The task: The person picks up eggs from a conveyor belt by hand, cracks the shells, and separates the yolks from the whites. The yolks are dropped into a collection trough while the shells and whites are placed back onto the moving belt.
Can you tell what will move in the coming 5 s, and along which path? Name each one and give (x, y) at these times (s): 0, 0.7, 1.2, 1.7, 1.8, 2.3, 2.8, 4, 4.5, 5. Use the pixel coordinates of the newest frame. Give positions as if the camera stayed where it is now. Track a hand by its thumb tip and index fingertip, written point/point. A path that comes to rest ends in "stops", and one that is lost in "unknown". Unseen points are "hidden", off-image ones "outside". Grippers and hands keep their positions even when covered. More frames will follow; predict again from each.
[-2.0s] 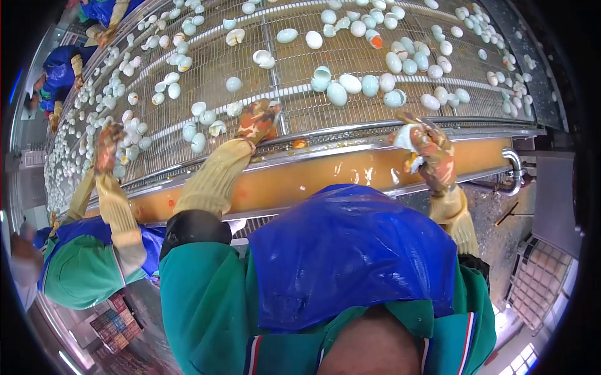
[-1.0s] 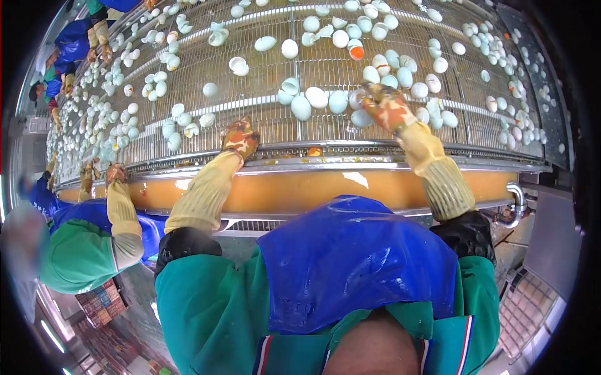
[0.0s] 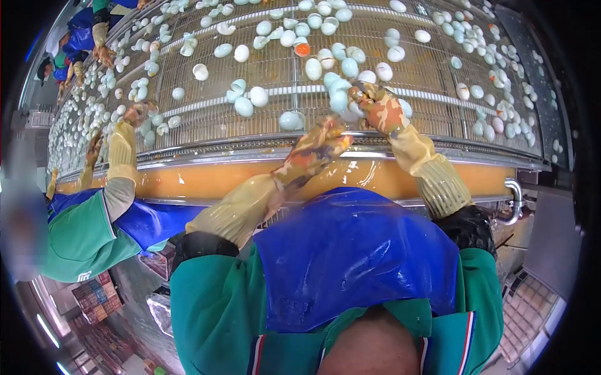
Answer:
cracked white egg: (384, 71) (384, 71) (382, 71) (414, 108) (420, 116) (446, 157) (491, 178) (542, 180) hidden hidden
white egg: (367, 78) (367, 78) (367, 78) (404, 109) (412, 116) (448, 156) (482, 173) (527, 180) hidden hidden
left hand: (339, 141)/(337, 123) (292, 86)/(297, 80) (365, 87)/(350, 77) (375, 78)/(369, 66) (377, 74)/(369, 64) (450, 159)/(446, 145) (485, 177)/(482, 165) (525, 165)/(524, 175) (537, 110)/(526, 97) (528, 144)/(521, 127)
right hand: (356, 101)/(350, 92) (416, 166)/(407, 153) (394, 81)/(385, 70) (376, 88)/(370, 82) (384, 87)/(380, 82) (457, 154)/(453, 146) (496, 179)/(492, 171) (545, 171)/(541, 164) (540, 129)/(540, 119) (534, 159)/(529, 146)

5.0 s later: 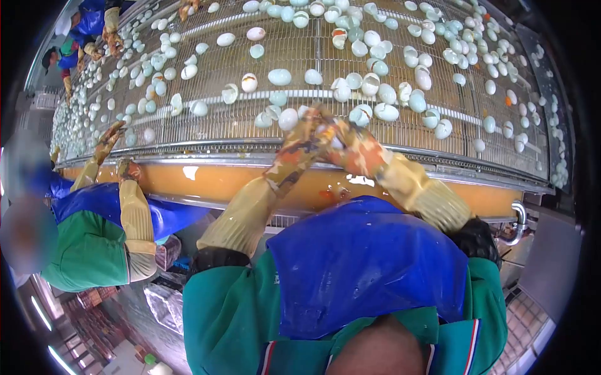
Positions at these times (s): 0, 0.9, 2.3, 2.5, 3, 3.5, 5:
pale blue egg: (443, 128) (443, 128) (443, 128) (443, 128) (462, 136) (493, 193) hidden
split whitish egg: (519, 143) (519, 143) (519, 143) (519, 143) (519, 143) (519, 143) (544, 200)
left hand: (330, 131)/(322, 109) (398, 176)/(402, 163) (411, 98)/(402, 91) (375, 111)/(360, 104) (493, 157)/(486, 134) (503, 202)/(505, 190) (525, 197)/(525, 191)
right hand: (334, 152)/(325, 132) (449, 187)/(441, 168) (480, 160)/(482, 143) (484, 163)/(486, 146) (510, 168)/(504, 153) (519, 201)/(517, 191) (541, 201)/(541, 191)

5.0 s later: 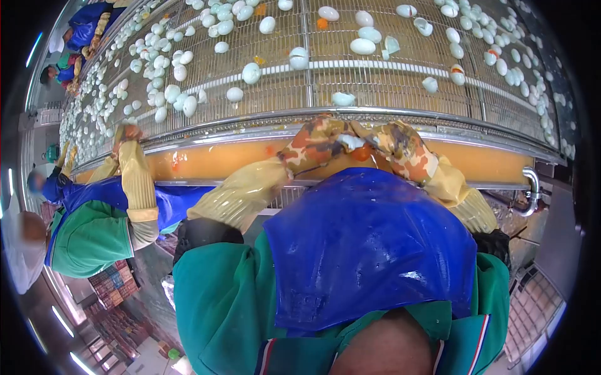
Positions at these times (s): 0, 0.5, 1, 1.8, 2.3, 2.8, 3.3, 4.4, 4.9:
split whitish egg: (351, 142) (327, 7) (327, 7) hidden hidden hidden hidden hidden hidden
open eggshell with yolk: (491, 56) (491, 56) (491, 56) (491, 56) (495, 58) (503, 70) hidden hidden hidden
white cracked egg: (501, 67) (501, 67) (501, 67) (501, 67) (501, 67) (501, 67) (501, 67) (480, 84) (528, 142)
left hand: (339, 146)/(345, 137) (319, 51)/(318, 54) (432, 82)/(420, 71) (466, 138)/(470, 134) (463, 74)/(445, 59) (486, 93)/(478, 81) (526, 134)/(522, 128) (529, 104)/(519, 92) (544, 134)/(538, 123)
right hand: (362, 147)/(353, 126) (482, 76)/(497, 78) (455, 82)/(450, 68) (497, 135)/(493, 116) (498, 75)/(496, 71) (507, 81)/(502, 75) (537, 138)/(538, 124) (529, 96)/(524, 90) (549, 144)/(548, 130)

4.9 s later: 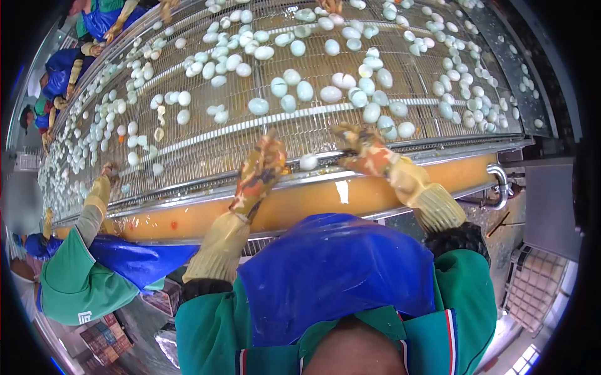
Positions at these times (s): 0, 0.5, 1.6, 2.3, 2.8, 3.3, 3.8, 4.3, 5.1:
pinkish white egg: (331, 94) (331, 94) (331, 94) (331, 94) (338, 91) (462, 165) hidden hidden hidden
white cracked egg: (344, 81) (339, 78) (391, 154) hidden hidden hidden hidden hidden hidden
split white egg: hidden hidden hidden hidden hidden (455, 101) (455, 101) (444, 89) (497, 124)
left hand: (278, 151)/(277, 137) (319, 159)/(317, 143) (402, 138)/(392, 127) (353, 96)/(334, 83) (347, 91)/(335, 88) (468, 167)/(462, 157) (432, 100)/(417, 94) (378, 119)/(356, 112) (486, 125)/(478, 113)
right hand: (346, 148)/(338, 128) (349, 81)/(351, 73) (445, 117)/(443, 110) (400, 130)/(399, 128) (408, 113)/(403, 115) (483, 173)/(477, 165) (509, 151)/(505, 139) (453, 103)/(446, 95) (494, 127)/(490, 118)

